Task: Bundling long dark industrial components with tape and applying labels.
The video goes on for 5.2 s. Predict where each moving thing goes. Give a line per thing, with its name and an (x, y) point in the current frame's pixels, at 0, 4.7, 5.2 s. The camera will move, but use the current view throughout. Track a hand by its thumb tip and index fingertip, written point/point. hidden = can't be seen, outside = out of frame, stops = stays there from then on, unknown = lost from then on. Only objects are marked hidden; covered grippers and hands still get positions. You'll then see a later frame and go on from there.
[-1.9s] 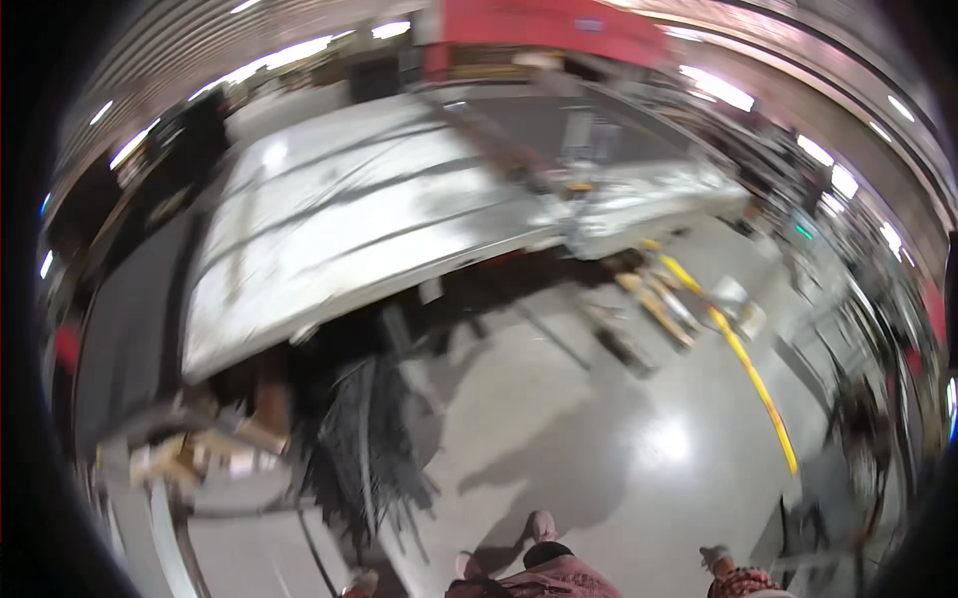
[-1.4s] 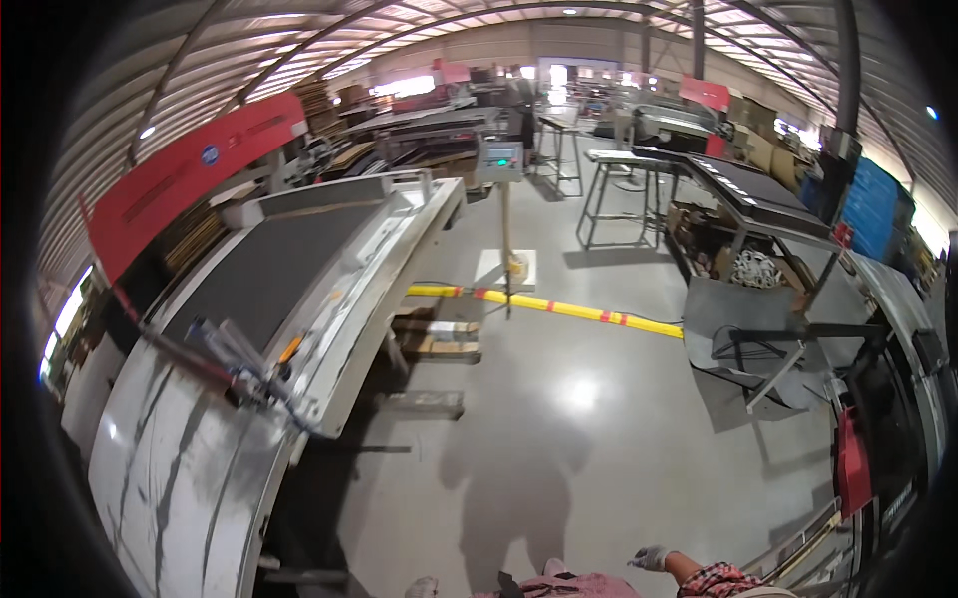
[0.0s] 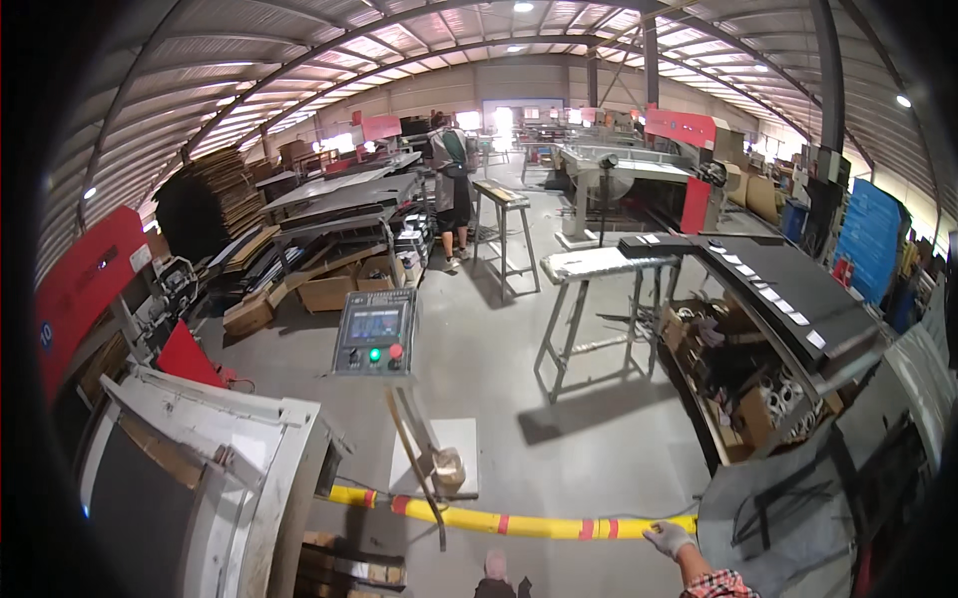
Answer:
left hand: outside (384, 240)/(373, 249) (450, 283)/(447, 291)

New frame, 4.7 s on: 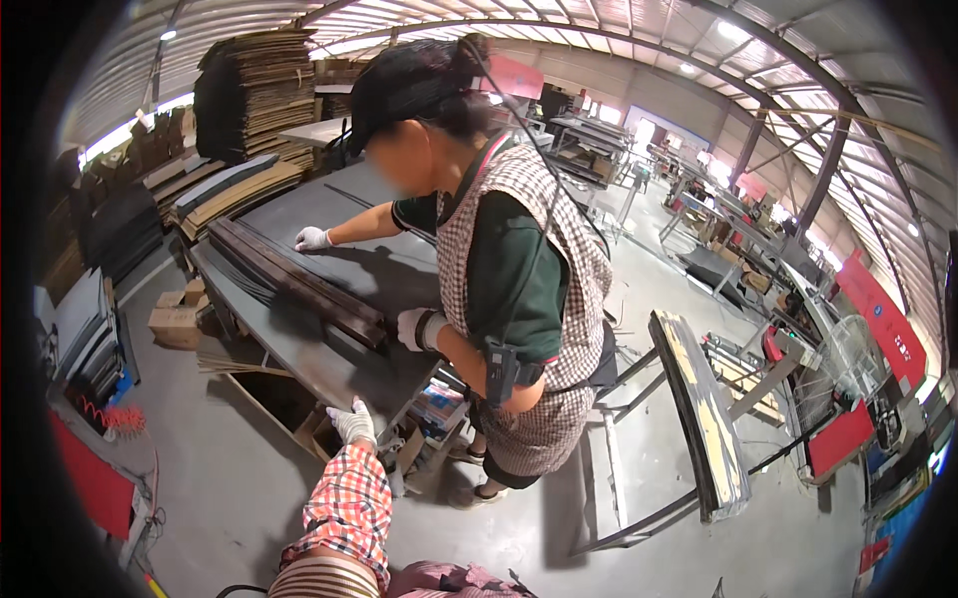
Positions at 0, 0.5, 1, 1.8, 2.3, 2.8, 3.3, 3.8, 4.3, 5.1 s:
left hand: (359, 399)/(328, 407) (475, 580)/(463, 575) outside outside outside outside outside unknown

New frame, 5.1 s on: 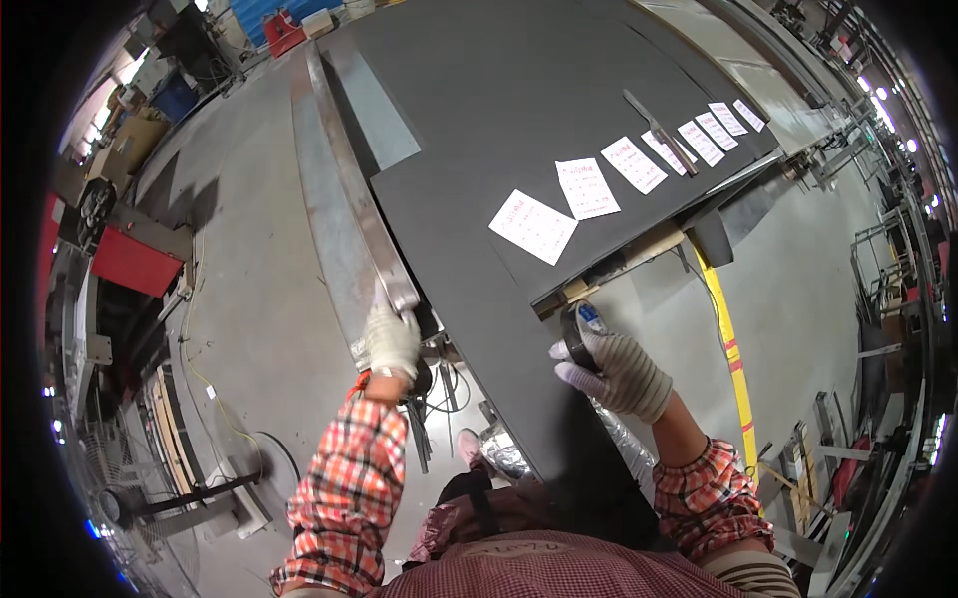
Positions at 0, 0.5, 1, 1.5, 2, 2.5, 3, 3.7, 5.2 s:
black tape roll: (582, 335) (531, 357) (561, 344) (553, 339) (518, 333) (560, 337) hidden hidden hidden
bundle of long black foam strips: (501, 336) (501, 336) (501, 336) (489, 347) (468, 308) (509, 303) (526, 388) (526, 394) (539, 403)
long rusty metal bar: (355, 182) (360, 208) stops
left hand: (410, 313)/(380, 276) (514, 379)/(496, 353) (445, 393)/(437, 403) (462, 376)/(488, 383) (512, 346)/(502, 333) (532, 360)/(505, 322) (495, 376)/(463, 367) (478, 359)/(462, 352) (461, 363)/(485, 376)
right hand: (566, 369)/(566, 349) (517, 404)/(525, 376) (562, 373)/(557, 352) (541, 338)/(540, 345) (502, 380)/(533, 314) (563, 343)/(567, 342) (556, 355)/(575, 350) (533, 318)/(541, 335) (539, 337)/(550, 317)

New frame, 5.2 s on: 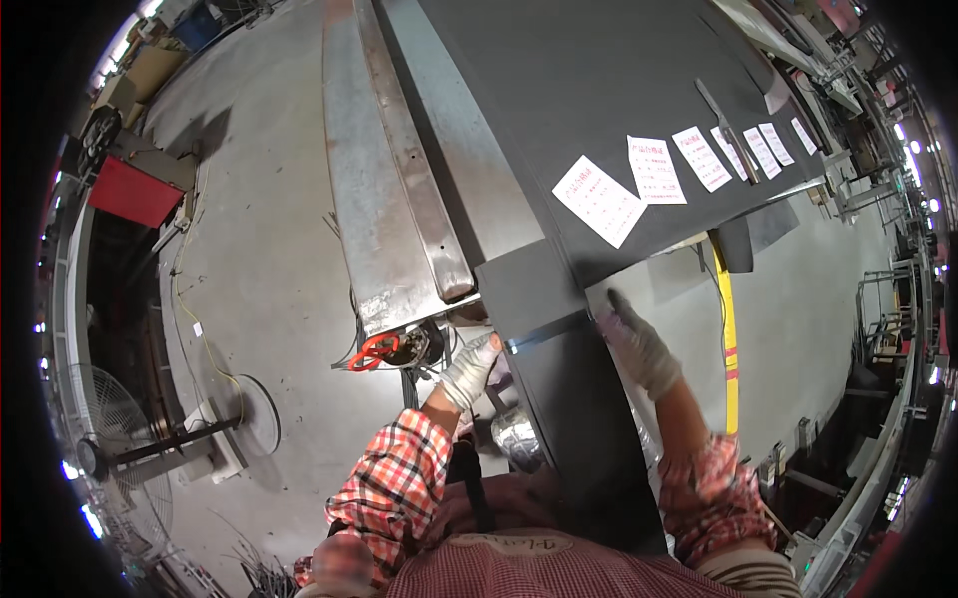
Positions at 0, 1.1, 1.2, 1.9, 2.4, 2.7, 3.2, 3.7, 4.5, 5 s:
black tape roll: hidden (619, 328) (648, 350) (675, 488) (621, 483) (639, 466) (662, 443) (669, 344) (608, 296) hidden
bundle of long black foam strips: (569, 389) (579, 389) (579, 389) (560, 355) (483, 260) (455, 266) (402, 162) (410, 75) stops
bundle of long black foam strips: (524, 112) (524, 112) (524, 112) (524, 112) (524, 112) (524, 112) (524, 112) (524, 112) (543, 72) (543, 76)
long rusty metal bar: (407, 149) (407, 149) (421, 96) (476, 42) stops
white paper label with red print: (599, 200) (599, 200) (599, 200) (599, 200) (599, 200) (599, 200) (599, 200) (599, 200) (550, 173) (579, 209)
left hand: (494, 333)/(515, 350) (510, 264)/(461, 220) (462, 196)/(419, 158) (602, 501)/(628, 462) (527, 432)/(611, 418) (520, 457)/(573, 422) (444, 314)/(529, 284) (573, 299)/(598, 227) (607, 195)/(598, 145) (587, 256)/(553, 228)
right hand: (592, 321)/(599, 297) (607, 320)/(609, 313) (652, 336)/(645, 330) (630, 544)/(661, 485) (571, 524)/(599, 480) (590, 515)/(607, 478) (659, 434)/(662, 422) (662, 336)/(657, 351) (626, 243)/(610, 257) (660, 263)/(655, 277)

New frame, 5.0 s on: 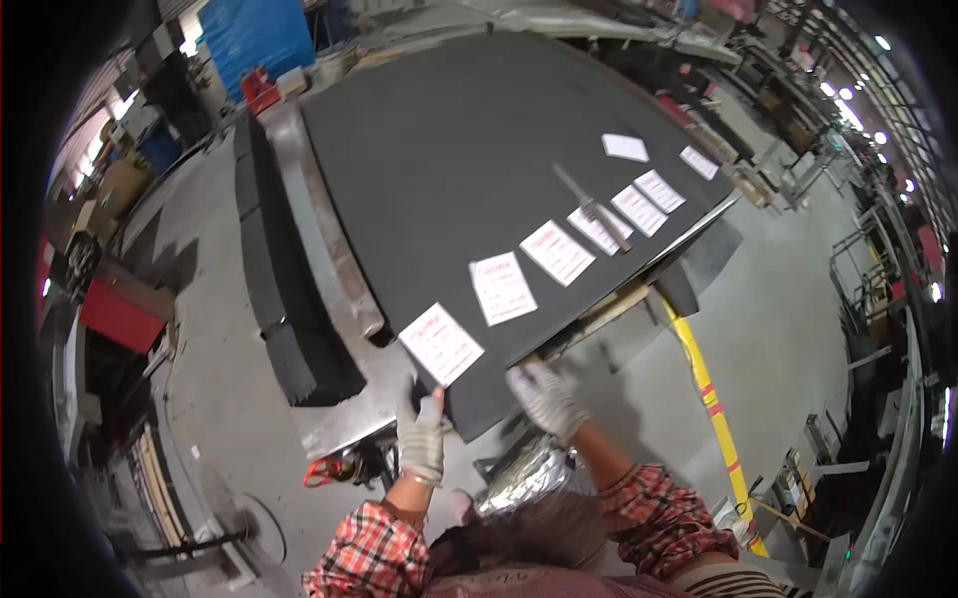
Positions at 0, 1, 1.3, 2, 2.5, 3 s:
black tape roll: hidden hidden hidden (528, 398) (537, 386) (546, 373)
bundle of long black foam strips: (374, 247) (393, 301) (368, 273) (410, 306) (441, 349) (456, 371)
white paper label with red print: (440, 344) (440, 344) (443, 407) (471, 394) (553, 488) (553, 488)
left hand: (450, 384)/(426, 364) (456, 439)/(476, 427) (438, 430)/(460, 431) (529, 415)/(500, 376) (524, 504)/(495, 466) (444, 445)/(441, 448)
right hand: (527, 370)/(534, 380) (529, 392)/(529, 386) (477, 438)/(499, 386) (534, 396)/(535, 388) (573, 483)/(583, 453) (542, 390)/(530, 382)

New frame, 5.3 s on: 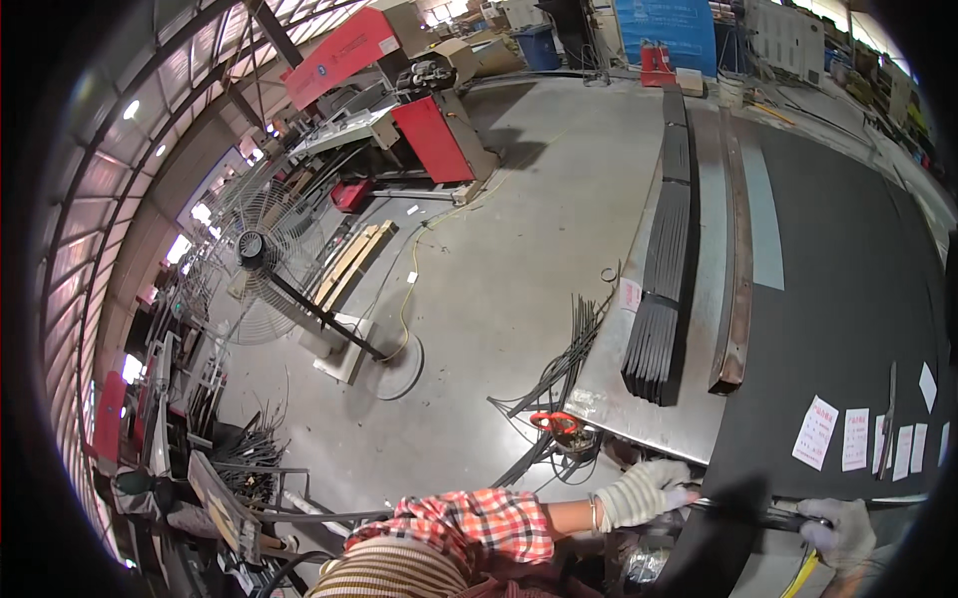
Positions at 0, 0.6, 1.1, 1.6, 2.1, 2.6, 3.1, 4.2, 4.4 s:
black tape roll: (801, 520) (666, 495) (758, 506) (747, 532) (766, 536) (789, 539) (799, 518) (753, 508) hidden
bundle of long black foam strips: (748, 441) (755, 428) (749, 440) (736, 482) (715, 548) (730, 544) (730, 544) (718, 560) (729, 556)
long rusty metal bar: (738, 254) (738, 254) (738, 254) (738, 254) (738, 254) (743, 303) (784, 347) stops
left hand: (705, 506)/(695, 498) (677, 478)/(681, 486) (736, 524)/(751, 484) (713, 523)/(702, 473) (713, 506)/(695, 470) (738, 385)/(721, 337) (732, 490)/(720, 483) (734, 510)/(746, 488) (741, 517)/(765, 470)
right hand: (800, 539)/(795, 529) (682, 522)/(751, 490) (756, 524)/(787, 481) (734, 539)/(741, 531) (749, 520)/(744, 522) (817, 533)/(801, 515) (789, 559)/(786, 484) (753, 530)/(805, 492) (766, 516)/(772, 510)

